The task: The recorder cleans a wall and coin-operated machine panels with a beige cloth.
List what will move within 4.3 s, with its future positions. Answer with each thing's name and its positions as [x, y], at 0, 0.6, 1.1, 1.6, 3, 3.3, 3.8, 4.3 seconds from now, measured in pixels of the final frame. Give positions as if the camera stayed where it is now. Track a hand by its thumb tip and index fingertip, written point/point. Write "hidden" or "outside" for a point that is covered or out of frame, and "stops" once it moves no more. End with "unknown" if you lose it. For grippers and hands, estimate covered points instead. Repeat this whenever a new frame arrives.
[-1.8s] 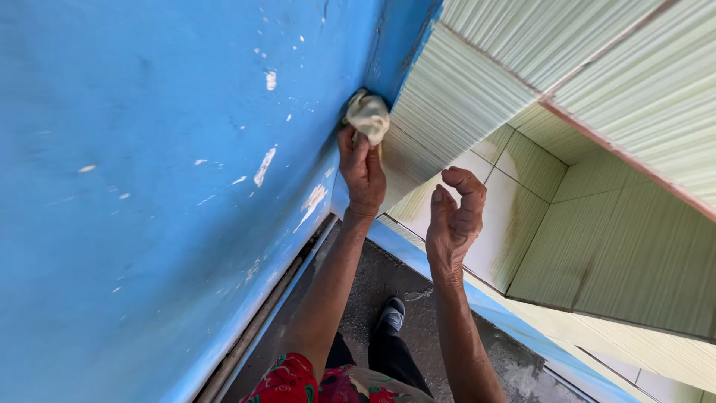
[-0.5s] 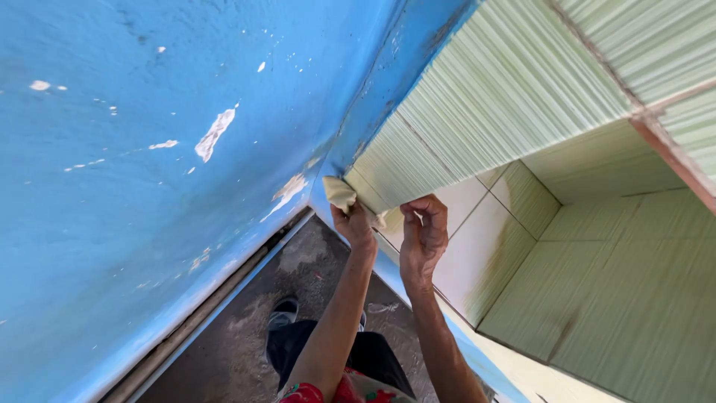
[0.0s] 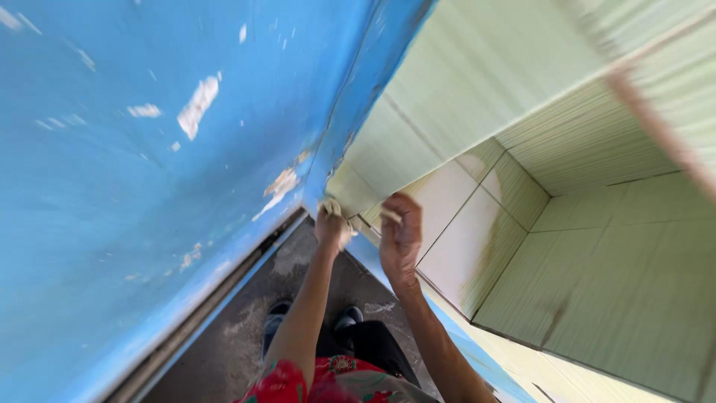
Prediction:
beige cloth: [333, 210] [393, 269] outside outside outside outside outside outside
left hand: [337, 210]/[328, 204] [391, 252]/[394, 234] [657, 339]/outside outside outside outside outside outside
right hand: [387, 221]/[390, 202] [424, 252]/[422, 239] [700, 377]/outside outside outside outside outside outside

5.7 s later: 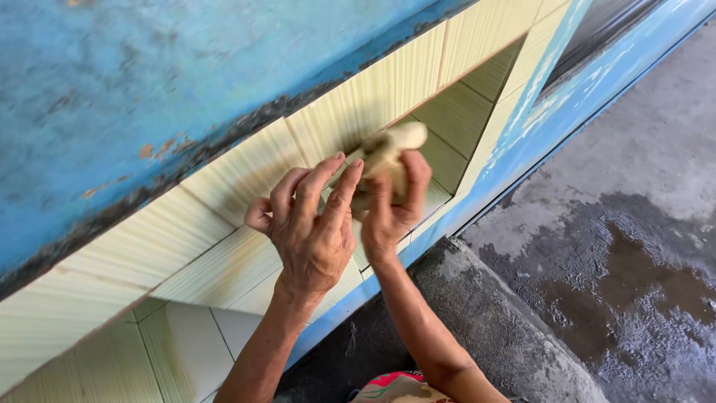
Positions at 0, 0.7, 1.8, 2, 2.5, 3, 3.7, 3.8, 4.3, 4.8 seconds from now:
beige cloth: [388, 151] [521, 39] [478, 64] [391, 79] [471, 14] outside outside outside [575, 123] outside
left hand: [340, 192]/[354, 163] [392, 159]/[419, 129] [444, 130]/[482, 73] [377, 202]/[387, 130] [437, 104]/[380, 51] outside outside outside outside unknown
right hand: [382, 172]/[398, 155] [520, 45]/[522, 42] [458, 103]/[464, 95] [337, 179]/[331, 142] [403, 119]/[373, 74] outside outside outside [583, 122]/[577, 112] outside

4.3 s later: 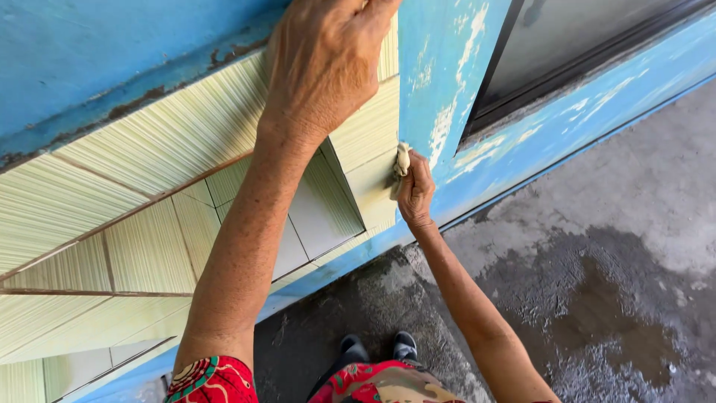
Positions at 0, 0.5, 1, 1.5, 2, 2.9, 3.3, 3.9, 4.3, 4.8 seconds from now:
beige cloth: [402, 162] [440, 72] [443, 154] [455, 151] [399, 141] [401, 198] [402, 212] [393, 189] [387, 225] [405, 268]
right hand: [410, 163]/[405, 152] [475, 36]/[483, 4] [448, 165]/[443, 149] [467, 154]/[463, 143] [389, 155]/[393, 140] [403, 209]/[400, 197] [408, 214]/[406, 204] [393, 196]/[391, 189] [393, 217]/[388, 211] [423, 258]/[417, 253]

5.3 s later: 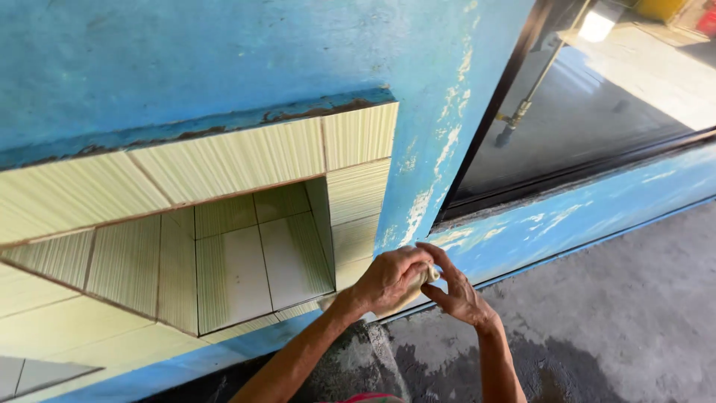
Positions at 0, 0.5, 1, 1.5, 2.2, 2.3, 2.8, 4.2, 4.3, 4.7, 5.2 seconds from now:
beige cloth: [418, 280] [391, 273] [332, 286] [268, 326] [297, 322] [308, 315] [279, 340] [327, 296] [335, 295] [421, 241] [478, 41]
left hand: [423, 269]/[428, 264] [351, 204]/[370, 196] [300, 245]/[310, 229] [184, 277]/[187, 267] [331, 377]/[331, 354] [312, 372]/[312, 357] [265, 329]/[238, 291] [272, 294]/[266, 287] [280, 284]/[277, 275] [354, 277]/[364, 244] [400, 19]/outside
right hand: [419, 290]/[417, 257] [455, 268]/[443, 267] [407, 274]/[400, 265] [355, 293]/[346, 290] [310, 291]/[303, 289] [309, 288]/[306, 287] [286, 297]/[272, 299] [357, 294]/[352, 278] [364, 291]/[359, 267] [436, 225]/[447, 180] [537, 19]/[521, 22]

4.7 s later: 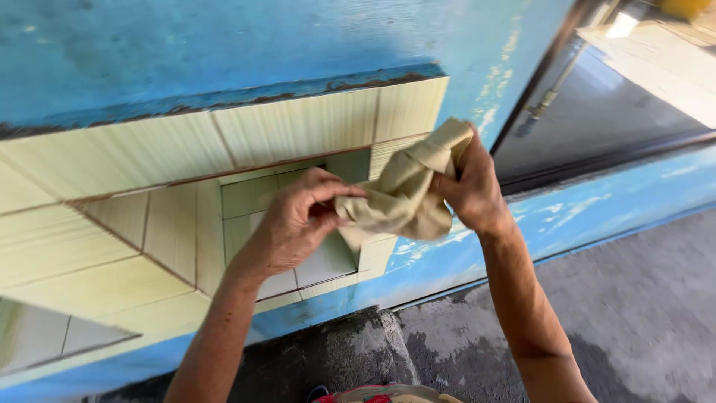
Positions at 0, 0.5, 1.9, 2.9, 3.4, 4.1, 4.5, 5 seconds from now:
beige cloth: [408, 188] [454, 3] [429, 4] [455, 2] outside hidden hidden [440, 168]
left hand: [350, 219]/[359, 190] outside [406, 4]/outside [442, 10]/outside unknown
right hand: [422, 177]/[431, 136] outside [437, 4]/outside [465, 18]/[463, 2] outside outside outside [436, 171]/[441, 165]

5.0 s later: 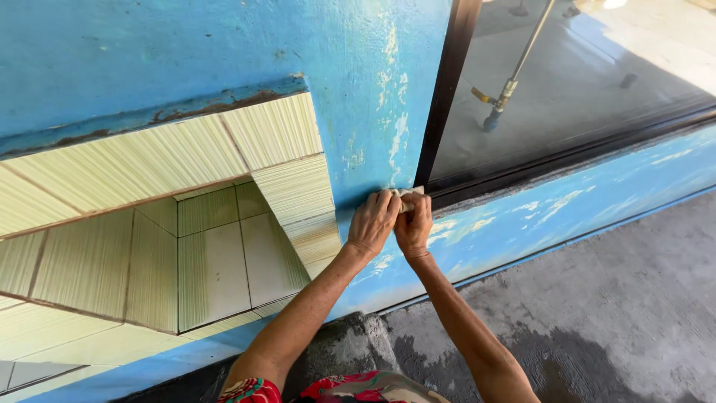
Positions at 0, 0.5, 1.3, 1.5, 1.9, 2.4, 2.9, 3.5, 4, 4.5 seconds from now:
beige cloth: [405, 199] [391, 168] [361, 99] [365, 58] [360, 189] [397, 234] [401, 244] [405, 255] [378, 64] [372, 192]
left hand: [389, 207]/[391, 202] [354, 1]/[353, 5] [344, 116]/[341, 88] [342, 55]/[337, 45] [361, 204]/[360, 197] [386, 226]/[389, 221] [452, 88]/[448, 66] [411, 234]/[412, 230] [359, 80]/[369, 54] [345, 105]/[359, 85]
right hand: [401, 203]/[406, 195] outside/[388, 8] [365, 103]/[363, 91] [357, 54]/[371, 57] [361, 200]/[371, 195] [387, 240]/[401, 227] [425, 56]/[457, 38] [404, 235]/[419, 230] [370, 84]/[370, 64] [370, 202]/[367, 195]

